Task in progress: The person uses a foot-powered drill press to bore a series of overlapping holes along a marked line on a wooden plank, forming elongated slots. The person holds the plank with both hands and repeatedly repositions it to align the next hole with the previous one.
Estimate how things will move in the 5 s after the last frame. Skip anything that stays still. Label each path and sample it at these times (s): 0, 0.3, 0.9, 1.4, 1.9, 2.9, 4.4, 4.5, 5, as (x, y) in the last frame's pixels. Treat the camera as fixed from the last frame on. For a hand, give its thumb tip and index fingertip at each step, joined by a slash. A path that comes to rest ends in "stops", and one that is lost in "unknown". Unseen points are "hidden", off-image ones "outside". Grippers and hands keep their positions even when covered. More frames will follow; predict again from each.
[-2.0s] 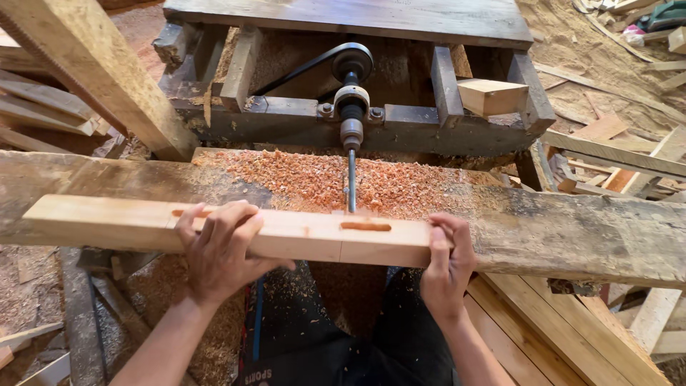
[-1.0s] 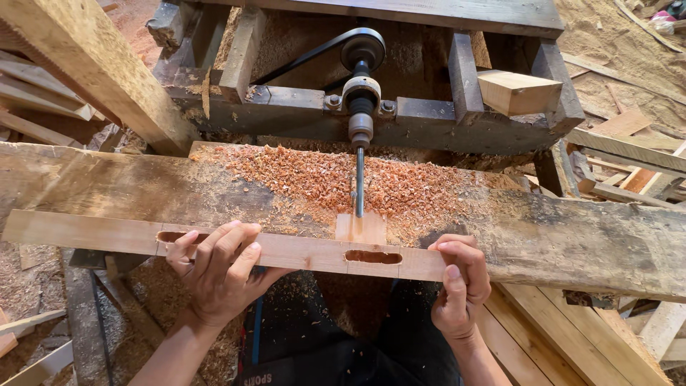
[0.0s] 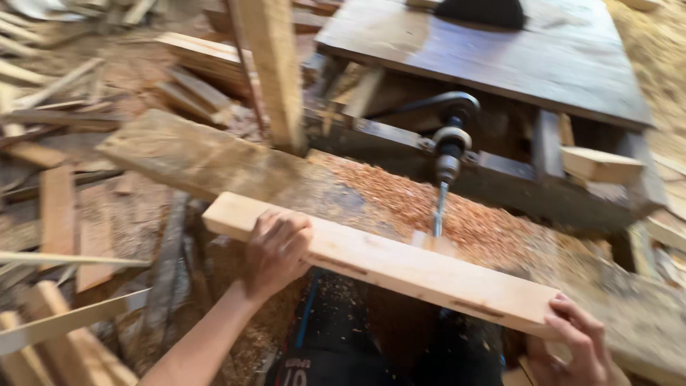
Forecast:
pale wooden plank with slots: (384, 265) (386, 266) (456, 293) (487, 302) (494, 300) (487, 286) (489, 283) (491, 299) (460, 300)
left hand: (320, 238)/(308, 231) (327, 244)/(321, 227) (344, 254)/(339, 233) (361, 269)/(359, 241) (366, 261)/(365, 239) (385, 263)/(359, 235) (375, 259)/(361, 234) (384, 272)/(357, 245) (332, 257)/(326, 242)
right hand: (526, 322)/(545, 312) (534, 335)/(564, 316) (492, 327)/(500, 292) (521, 337)/(525, 301) (529, 335)/(535, 298) (486, 315)/(540, 306) (496, 311)/(536, 295) (492, 322)/(536, 308) (482, 311)/(508, 301)

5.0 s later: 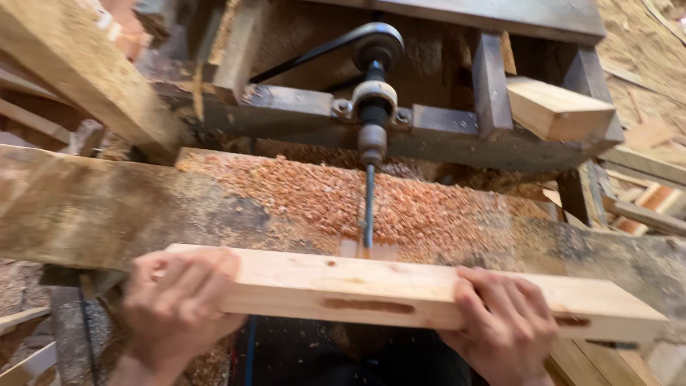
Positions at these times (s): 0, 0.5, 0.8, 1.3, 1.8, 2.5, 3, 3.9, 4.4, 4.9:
pale wooden plank with slots: (405, 294) (365, 284) (368, 273) (368, 262) (369, 261) (370, 255) (368, 245) (368, 268) (371, 250) (371, 281)
left hand: (246, 274)/(232, 258) (219, 271)/(200, 251) (235, 268)/(203, 245) (243, 270)/(206, 243) (250, 264)/(208, 236) (256, 262)/(211, 233) (253, 254)/(214, 225) (241, 269)/(213, 247) (307, 265)/(274, 233) (290, 265)/(269, 261)
right hand: (431, 298)/(458, 284) (388, 296)/(423, 274) (383, 289)/(425, 266) (380, 289)/(429, 262) (379, 289)/(429, 262) (382, 281)/(431, 255) (382, 273)/(429, 239) (387, 293)/(423, 262) (372, 272)/(422, 240) (386, 296)/(425, 278)

